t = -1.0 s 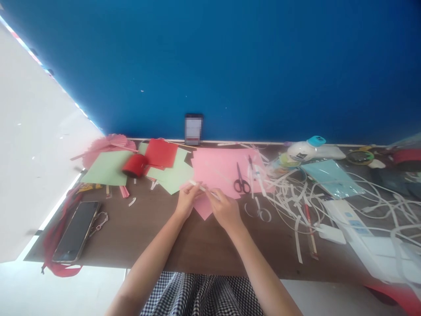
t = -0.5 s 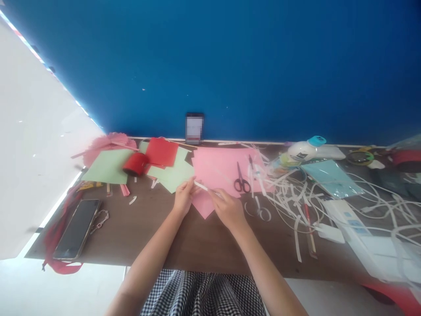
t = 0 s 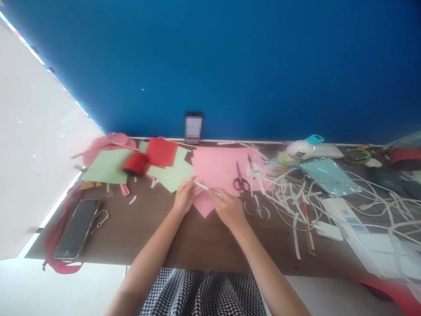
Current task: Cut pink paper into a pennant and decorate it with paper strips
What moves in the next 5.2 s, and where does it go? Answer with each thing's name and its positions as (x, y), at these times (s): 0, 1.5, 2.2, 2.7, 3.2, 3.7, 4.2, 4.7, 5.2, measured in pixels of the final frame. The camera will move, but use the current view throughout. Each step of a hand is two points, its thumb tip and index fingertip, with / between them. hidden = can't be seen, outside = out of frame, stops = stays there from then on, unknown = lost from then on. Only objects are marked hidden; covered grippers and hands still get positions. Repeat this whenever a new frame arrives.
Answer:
left hand: (192, 178)/(196, 177) (207, 193)/(206, 181) (203, 195)/(206, 187) (203, 192)/(206, 190) (201, 192)/(208, 189) (200, 186)/(206, 184) (193, 179)/(200, 176) (191, 178)/(198, 174) (191, 178)/(198, 172)
right hand: (217, 195)/(207, 188) (214, 192)/(208, 192) (217, 186)/(210, 188) (218, 183)/(211, 187) (217, 180)/(212, 184) (212, 183)/(206, 186) (209, 189)/(203, 187) (212, 194)/(203, 187) (216, 197)/(205, 187)

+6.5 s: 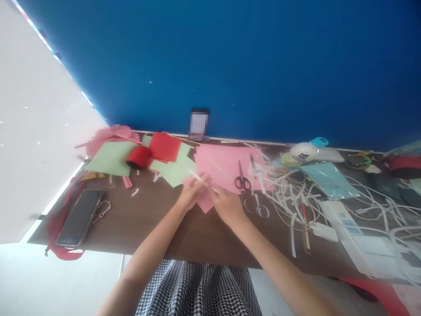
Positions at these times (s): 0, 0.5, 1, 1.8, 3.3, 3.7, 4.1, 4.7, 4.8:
pale green paper strip: (197, 176) (193, 179) (195, 180) (193, 181) (190, 179) (213, 200) (219, 205) (185, 186) (182, 182)
slim white and purple pen-like tool: (213, 189) (212, 191) (213, 191) (213, 194) (225, 195) (229, 196) (229, 199) hidden hidden
left hand: (201, 179)/(204, 173) (193, 174)/(199, 170) (187, 171)/(193, 166) (204, 181)/(210, 180) (174, 166)/(180, 162) (220, 196)/(225, 193) (224, 199)/(227, 202) (196, 169)/(193, 162) (191, 167)/(189, 158)
right hand: (219, 194)/(210, 185) (220, 197)/(207, 187) (219, 197)/(207, 188) (220, 197)/(209, 188) (221, 190)/(218, 191) (225, 192)/(222, 193) (229, 195)/(226, 197) (247, 196)/(242, 194) (248, 197)/(243, 195)

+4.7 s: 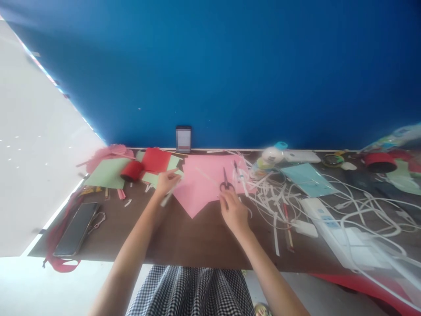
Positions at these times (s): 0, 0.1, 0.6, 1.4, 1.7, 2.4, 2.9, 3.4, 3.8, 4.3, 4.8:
pale green paper strip: (205, 174) (205, 174) (207, 176) (201, 187) (195, 184) (192, 185) (196, 183) (196, 183) (197, 183) (195, 176) (201, 172)
left hand: (181, 177)/(179, 171) (178, 176)/(176, 168) (198, 167)/(193, 167) (192, 182)/(192, 181) (189, 182)/(186, 177) (188, 182)/(185, 179) (193, 185)/(190, 181) (193, 186)/(190, 182) (194, 186)/(189, 183) (190, 183)/(183, 183) (193, 185)/(194, 182)
right hand: (223, 197)/(220, 195) (224, 198)/(221, 197) (223, 199)/(220, 199) (214, 189)/(211, 186) (205, 186)/(200, 184) (198, 185)/(197, 185) (198, 185)/(198, 183) (199, 184)/(198, 183) (199, 185)/(198, 183) (198, 185)/(197, 183) (198, 186)/(195, 185)

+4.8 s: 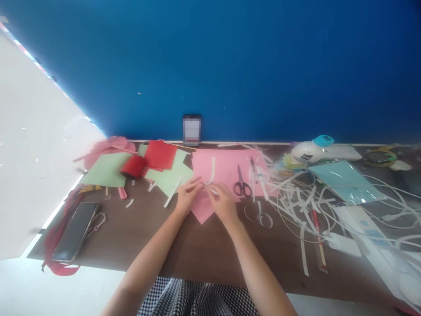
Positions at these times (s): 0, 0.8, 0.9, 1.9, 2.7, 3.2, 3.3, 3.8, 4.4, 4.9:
pale green paper strip: (212, 172) (200, 183) (202, 180) (196, 180) (194, 182) (195, 182) (189, 179) (196, 185) (199, 182) (197, 181)
left hand: (202, 187)/(204, 183) (192, 179)/(195, 178) (194, 181)/(196, 177) (194, 184)/(195, 177) (193, 184)/(194, 178) (193, 184)/(194, 178) (192, 182)/(191, 177) (198, 187)/(192, 179) (197, 185)/(196, 177) (194, 183)/(194, 177)

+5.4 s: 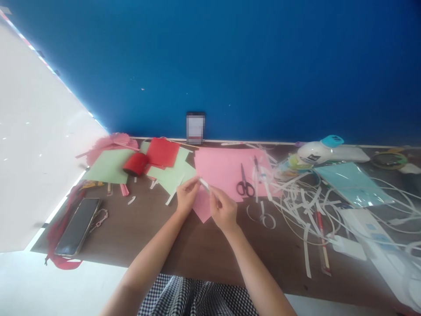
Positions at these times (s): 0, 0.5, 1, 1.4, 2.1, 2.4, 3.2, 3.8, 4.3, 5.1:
pale green paper strip: (201, 181) (201, 181) (201, 181) (201, 180) (200, 180) (202, 181) (198, 179) (194, 177) stops
left hand: (199, 183)/(200, 177) (200, 184)/(201, 177) (200, 184)/(201, 177) (199, 183)/(200, 177) (198, 182)/(197, 176) (201, 184)/(201, 178) (195, 179)/(196, 175) (191, 177)/(188, 173) (185, 173)/(181, 171) (185, 173)/(188, 171)

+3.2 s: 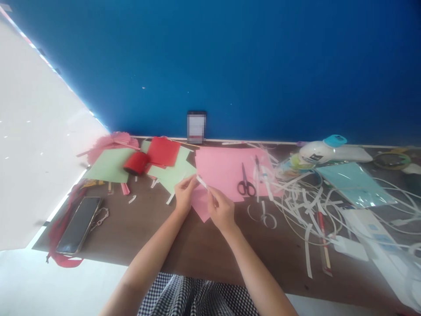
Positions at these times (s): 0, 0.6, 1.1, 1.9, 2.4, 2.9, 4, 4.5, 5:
left hand: (196, 179)/(197, 174) (192, 177)/(189, 172) (186, 172)/(182, 171) (186, 173)/(189, 170) (199, 180)/(189, 168) stops

